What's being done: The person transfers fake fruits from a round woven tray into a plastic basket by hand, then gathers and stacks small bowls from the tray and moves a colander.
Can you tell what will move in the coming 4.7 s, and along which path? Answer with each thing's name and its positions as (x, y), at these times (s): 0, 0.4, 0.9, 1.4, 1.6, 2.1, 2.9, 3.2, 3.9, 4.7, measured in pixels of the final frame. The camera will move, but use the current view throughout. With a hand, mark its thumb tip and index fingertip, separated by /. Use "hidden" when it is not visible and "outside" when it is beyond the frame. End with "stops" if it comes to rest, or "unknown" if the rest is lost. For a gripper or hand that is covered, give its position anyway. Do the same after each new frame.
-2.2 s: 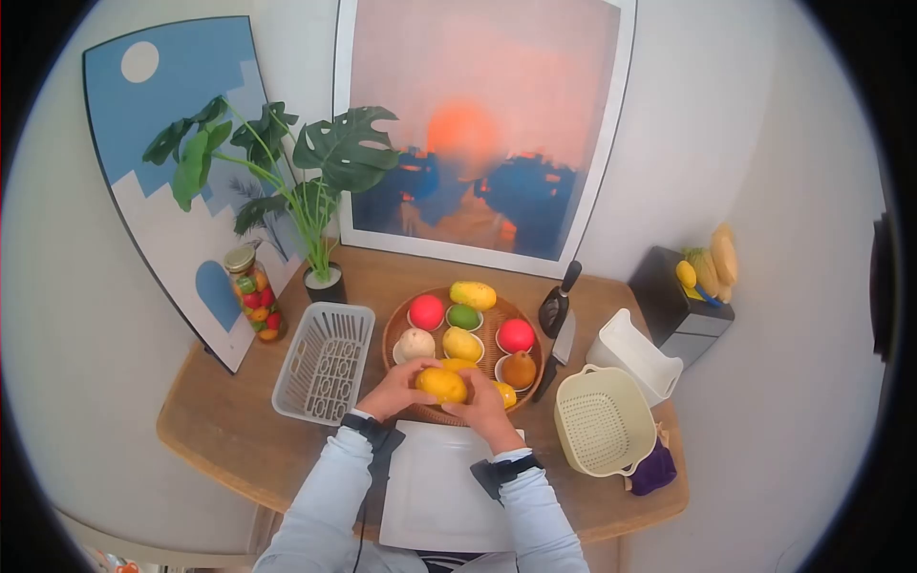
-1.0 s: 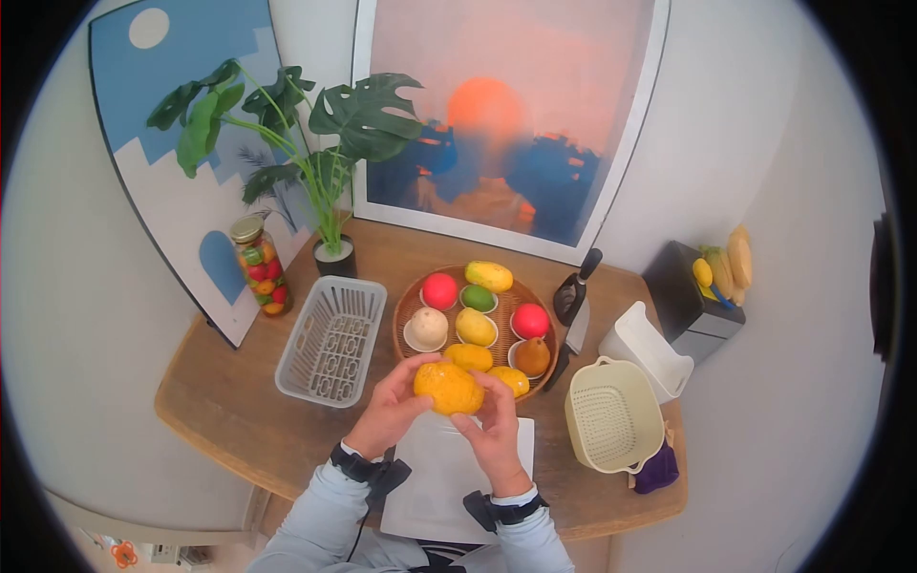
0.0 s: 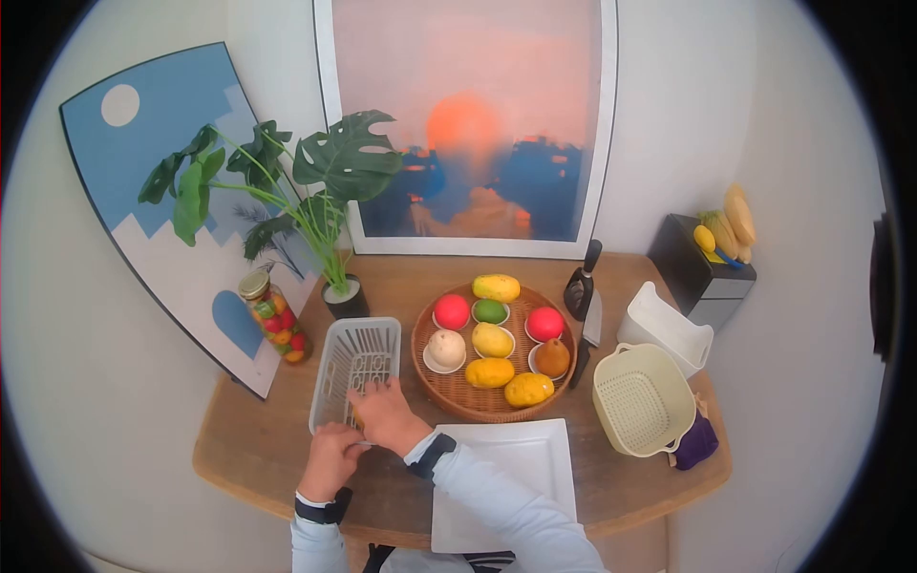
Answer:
orange-yellow mango: (402, 431) (381, 440) (390, 446) stops
orange-yellow mango: (529, 388) (529, 388) (550, 386) (519, 387) (520, 387) (515, 388) (515, 387) (516, 384) (442, 406) (366, 418)
left hand: (366, 449)/(365, 439) (403, 476)/(405, 461) (426, 443)/(423, 422) (505, 448)/(512, 417) (501, 408)/(510, 374) (503, 398)/(495, 368) (512, 393)/(495, 382) (512, 390)/(496, 369) (442, 407)/(443, 386) (374, 439)/(368, 408)
right hand: (362, 423)/(355, 397) (393, 450)/(380, 430) (495, 390)/(497, 375) (512, 400)/(530, 378) (508, 401)/(526, 377) (507, 405)/(525, 380) (509, 402)/(528, 373) (511, 402)/(530, 363) (468, 425)/(470, 383) (384, 420)/(368, 398)

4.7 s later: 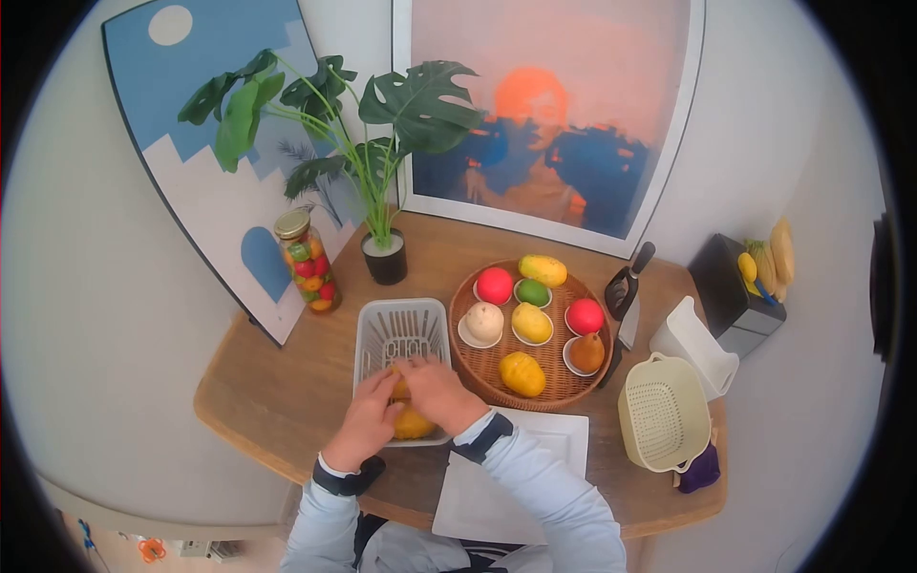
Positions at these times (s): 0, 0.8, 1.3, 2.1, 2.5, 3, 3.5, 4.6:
orange-yellow mango: (521, 374) (515, 367) (448, 381) (404, 353) (406, 340) stops
pale yellow mango: (532, 324) (532, 324) (532, 324) (532, 324) (532, 324) (532, 324) (525, 319) (505, 371)
left hand: (397, 407)/(396, 373) (494, 426)/(492, 395) (451, 392)/(431, 350) (403, 364)/(404, 339) (367, 379)/(365, 340) (367, 362)/(371, 329) (524, 349)/(519, 323) (503, 383)/(495, 344)
right hand: (410, 389)/(397, 362) (508, 389)/(524, 349) (454, 407)/(454, 354) (410, 358)/(407, 343) (461, 348)/(463, 337) (520, 357)/(520, 349) (523, 327)/(537, 304) (535, 356)/(513, 361)

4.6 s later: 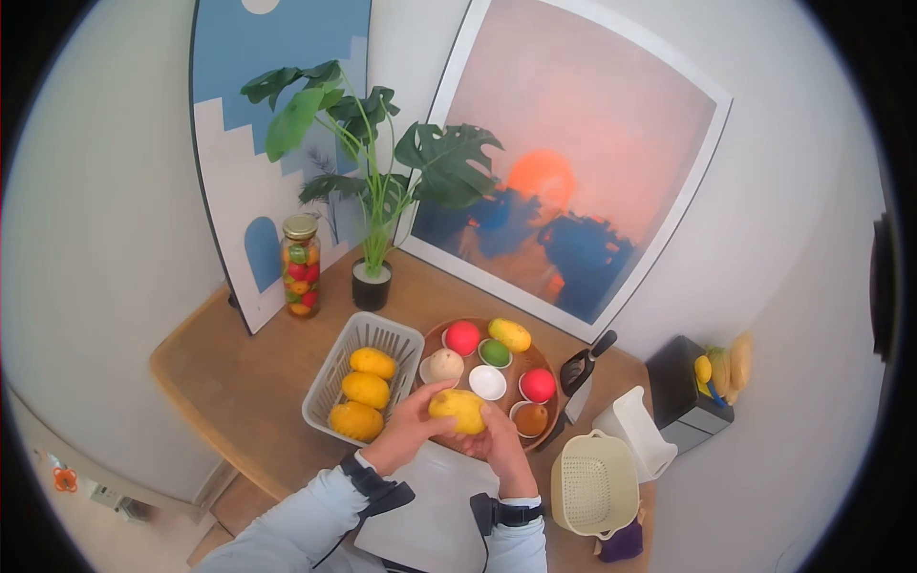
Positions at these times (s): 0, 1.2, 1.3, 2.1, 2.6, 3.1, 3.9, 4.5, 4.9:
pale yellow mango: (457, 411) (393, 335) (385, 336) (392, 342) stops
brown pear: (530, 420) (530, 420) (530, 420) (528, 416) (527, 413) (528, 401) (394, 388) (398, 361) (394, 362)
left hand: (454, 420)/(454, 385) (377, 440)/(376, 424) (369, 437)/(370, 420) (400, 435)/(401, 427) (394, 438)/(390, 434) (401, 431)/(406, 418) (407, 406)/(402, 365) (398, 372)/(388, 337) (393, 382)/(383, 335)
right hand: (487, 404)/(466, 405) (391, 339)/(412, 324) (384, 345)/(401, 331) (506, 411)/(526, 390) (517, 426)/(527, 399) (521, 407)/(538, 387) (394, 407)/(411, 363) (445, 403)/(454, 381) (444, 374)/(455, 348)

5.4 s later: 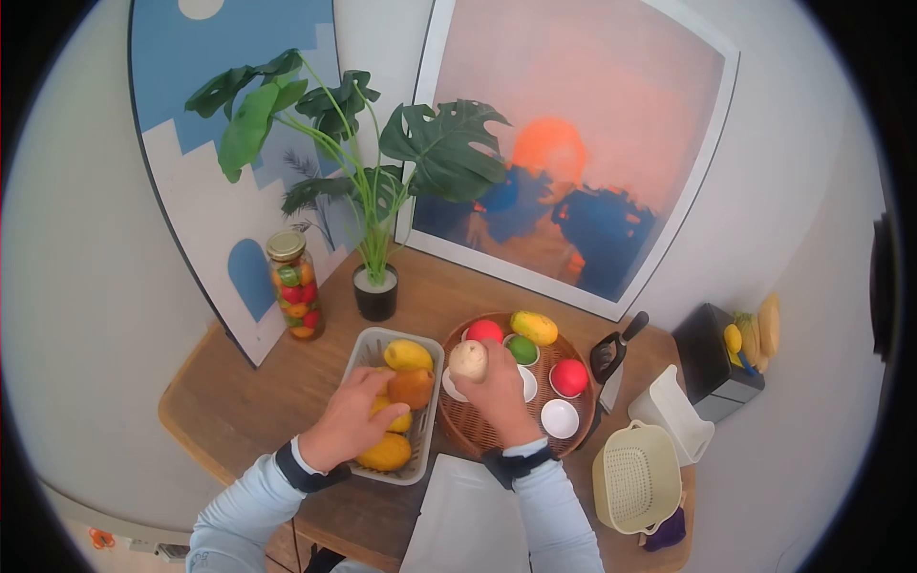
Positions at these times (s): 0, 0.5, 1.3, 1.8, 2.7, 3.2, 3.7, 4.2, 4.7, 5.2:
cream-white pear: (468, 361) (378, 370) (376, 365) stops
red apple: (484, 334) (484, 334) (484, 334) (475, 335) (361, 422) (355, 419) (356, 419) stops
red apple: (569, 377) (569, 377) (569, 377) (569, 377) (569, 377) (566, 374) (548, 360) (395, 432) (399, 426) (399, 426)
left hand: (402, 414)/(391, 367) (395, 396)/(378, 345) (388, 368)/(378, 330) (418, 398)/(413, 366) (363, 435)/(356, 396) (347, 442)/(336, 402) (352, 442)/(349, 411) (368, 454)/(365, 429) (360, 455)/(359, 435) (348, 446)/(346, 425)
right hand: (459, 379)/(481, 345) (422, 423)/(424, 388) (493, 370)/(499, 352) (467, 349)/(482, 316) (376, 442)/(373, 409) (566, 379)/(576, 353) (540, 377)/(562, 343) (397, 456)/(414, 408) (523, 361)/(533, 339) (507, 360)/(518, 335)

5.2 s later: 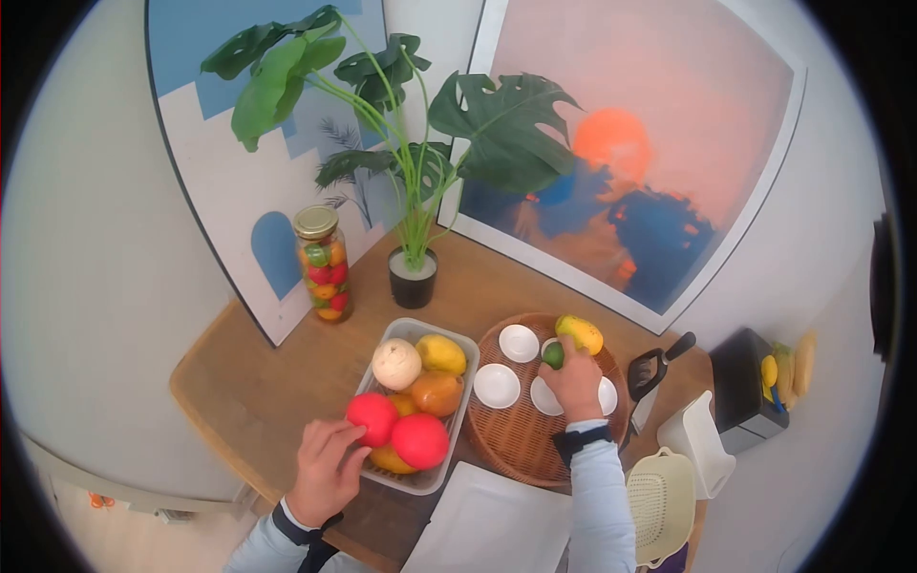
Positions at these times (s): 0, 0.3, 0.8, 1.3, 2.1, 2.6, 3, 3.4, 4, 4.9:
green lime: (555, 355) (437, 450) (381, 451) (366, 448) stops
cream plastic colander: (661, 506) (661, 506) (661, 506) (661, 506) (673, 510) (660, 497) (642, 513) (634, 498) stops
white plastic bin: (696, 446) (696, 446) (696, 446) (696, 446) (696, 446) (701, 447) (700, 453) (699, 462) (695, 471) (676, 454)
left hand: (363, 452)/(363, 431) (359, 453)/(355, 432) (362, 475)/(359, 453) (423, 500)/(426, 486) (630, 504)/(642, 478) (605, 521)/(612, 513) (584, 534)/(586, 529) (553, 548)/(571, 525) (435, 499)/(439, 479) (347, 434)/(342, 416)
right hand: (545, 368)/(561, 342) (423, 478)/(433, 425) (394, 484)/(406, 452) (627, 464)/(642, 452) (708, 496)/(706, 500) (707, 497)/(696, 501) (704, 499)/(691, 502) (704, 507)/(697, 499) (680, 518)/(683, 514) (619, 464)/(634, 452)

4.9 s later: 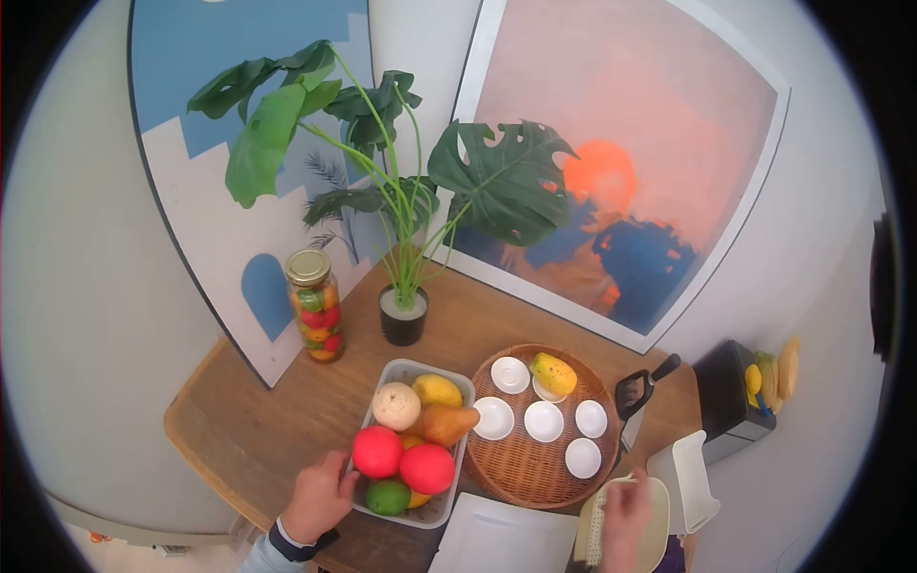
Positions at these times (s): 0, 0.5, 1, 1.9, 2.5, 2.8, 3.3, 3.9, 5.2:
yellow speckled papaya: (553, 374) (553, 370) (547, 360) (410, 357) (412, 357) (422, 352) (425, 350) (425, 348) (399, 418)
left hand: (355, 477)/(348, 460) (331, 456)/(329, 446) (314, 447)/(299, 435) (390, 425)/(381, 367) (391, 427)/(391, 350) (276, 393)/(270, 384) (251, 356)/(245, 329) (236, 399)/(227, 391) (361, 455)/(348, 419)
right hand: (614, 485)/(627, 473) (527, 392)/(545, 367) (538, 375)/(559, 346) (401, 365)/(420, 332) (404, 370)/(413, 333) (416, 361)/(436, 318) (419, 353)/(439, 317) (416, 371)/(423, 326) (429, 417)/(412, 373)

